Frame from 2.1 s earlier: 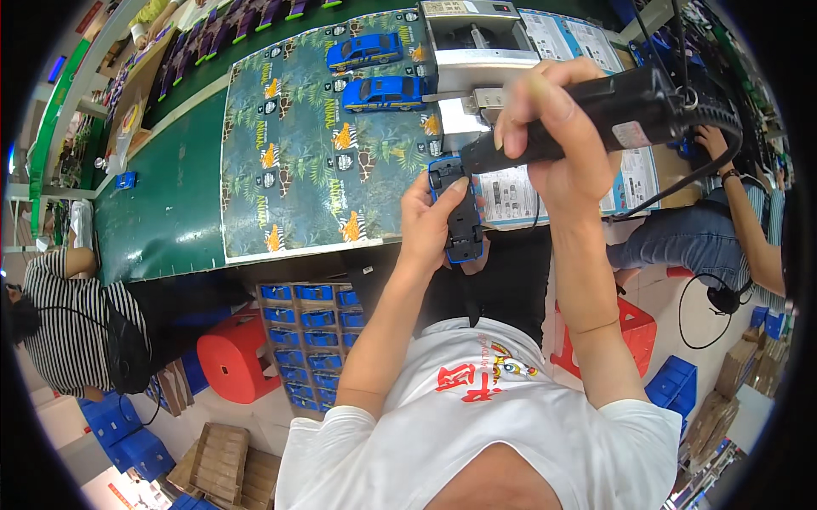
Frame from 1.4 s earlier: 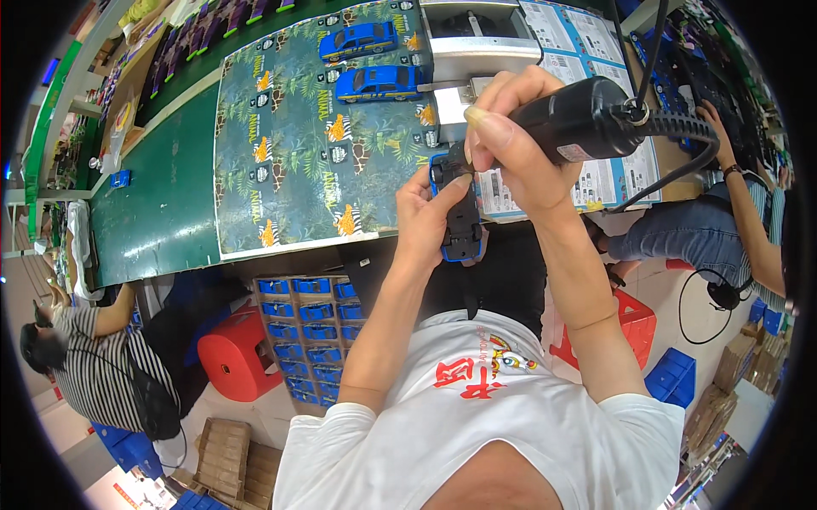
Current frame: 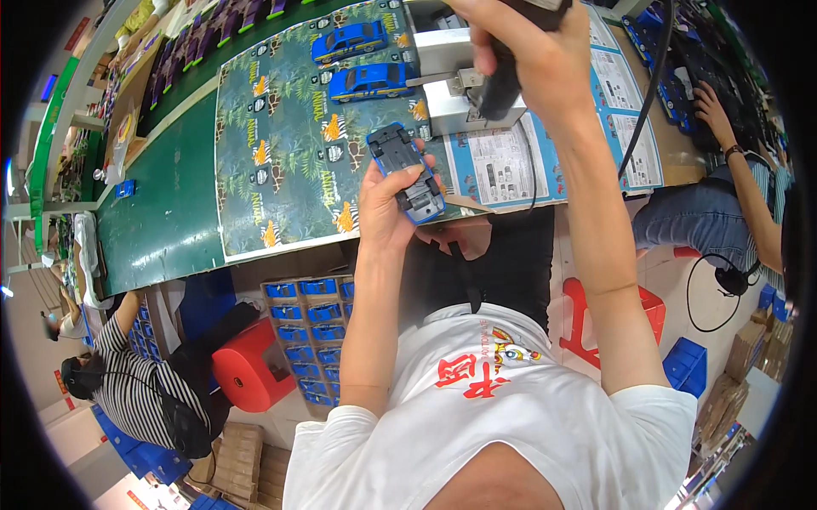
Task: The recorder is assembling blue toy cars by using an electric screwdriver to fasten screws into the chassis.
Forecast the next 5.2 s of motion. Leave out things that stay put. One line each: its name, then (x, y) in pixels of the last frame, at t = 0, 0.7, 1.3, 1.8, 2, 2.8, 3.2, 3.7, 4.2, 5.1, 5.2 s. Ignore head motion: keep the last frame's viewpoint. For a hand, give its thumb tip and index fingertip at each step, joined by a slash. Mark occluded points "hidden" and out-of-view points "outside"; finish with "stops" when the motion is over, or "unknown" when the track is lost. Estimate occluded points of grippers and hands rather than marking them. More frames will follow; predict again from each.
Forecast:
black electric screwdriver: (517, 45) (520, 140) (518, 154) (614, 162) (650, 149) (532, 237) (536, 260) (635, 203) (663, 136) (674, 159) (671, 157)
blue toy car: (407, 172) (380, 186) (376, 183) (327, 160) (307, 181) (286, 252) (331, 242) (305, 163) (102, 228) stops
left hand: (419, 170)/(411, 140) (420, 163)/(412, 132) (420, 165)/(416, 139) (409, 144)/(382, 115) (381, 145)/(370, 117) (409, 172)/(396, 142) (433, 175)/(428, 154) (425, 163)/(387, 105) (303, 200)/(280, 158) (664, 87)/(640, 76) (664, 90)/(648, 76)
right hand: (470, 0)/(482, 29) (424, 175)/(446, 165) (426, 186)/(451, 172) (633, 142)/(619, 128) (672, 122)/(656, 114) (484, 273)/(496, 221) (441, 331)/(472, 268) (649, 254)/(641, 188) (646, 109)/(645, 108) (650, 132)/(656, 144) (651, 132)/(656, 145)

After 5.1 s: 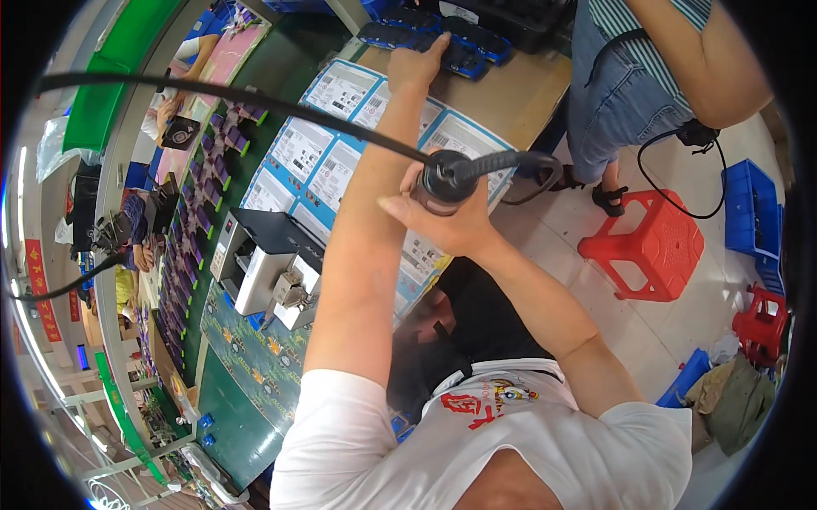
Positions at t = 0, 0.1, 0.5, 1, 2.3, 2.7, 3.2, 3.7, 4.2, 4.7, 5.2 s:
black electric screwdriver: (444, 181) (437, 186) (437, 185) (390, 251) (320, 408) (313, 396) (252, 328) (249, 350) (276, 377) (286, 387) (249, 363)
blue toy car: (447, 57) (443, 63) (340, 126) (285, 440) (295, 439) (292, 446) (277, 435) (277, 431) (276, 432) (272, 434) (268, 416)
left hand: (444, 44)/(424, 61) (448, 46)/(429, 52) (332, 90)/(330, 89) (323, 364)/(346, 350) (359, 353)/(362, 345) (362, 355)/(366, 347) (322, 347)/(331, 342) (323, 341)/(332, 334) (328, 341)/(334, 335) (326, 342)/(330, 337) (291, 355)/(294, 341)
right hand: (380, 215)/(406, 203) (380, 213)/(407, 204) (379, 220)/(395, 199) (356, 240)/(362, 232) (313, 402)/(303, 392) (303, 388)/(298, 383) (232, 328)/(232, 321) (228, 345)/(234, 341) (264, 380)/(268, 373) (276, 394)/(276, 380) (230, 354)/(228, 350)

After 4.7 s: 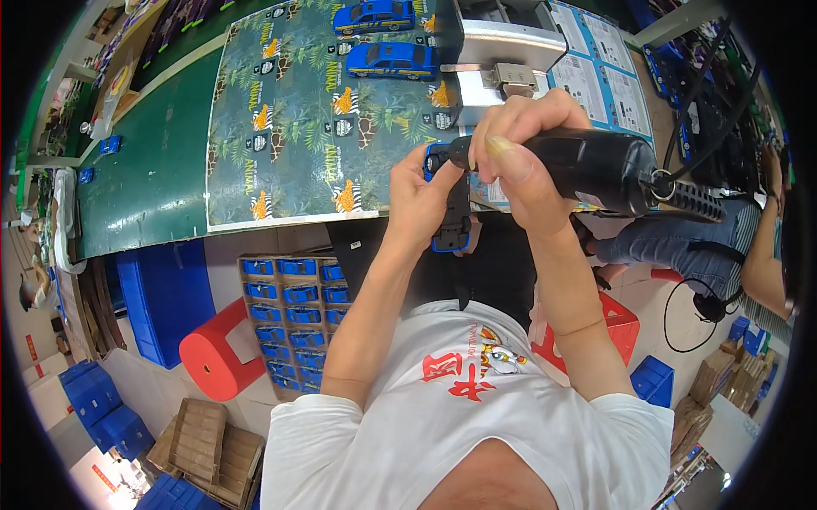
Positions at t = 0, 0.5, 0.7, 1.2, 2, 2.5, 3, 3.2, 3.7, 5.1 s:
black electric screwdriver: (568, 166) (654, 123) (628, 82) (609, 99) (551, 148) (540, 162) (653, 183) (663, 177) stops
blue toy car: (448, 199) (420, 160) (423, 154) (413, 157) (412, 157) (412, 162) (374, 132) (276, 143) (128, 154) (128, 154)
left hand: (465, 157)/(462, 157) (390, 127)/(401, 118) (412, 148)/(402, 119) (426, 154)/(402, 116) (428, 156)/(412, 121) (426, 157)/(416, 127) (418, 153)/(389, 98) (320, 167)/(299, 110) (543, 165)/(563, 149) (660, 45)/(652, 33)
right hand: (489, 148)/(515, 137) (646, 87)/(631, 75) (603, 46)/(601, 46) (584, 61)/(574, 69) (452, 170)/(479, 160) (446, 183)/(467, 168) (669, 169)/(659, 160) (674, 155)/(671, 153) (644, 150)/(649, 150) (644, 150)/(650, 162)

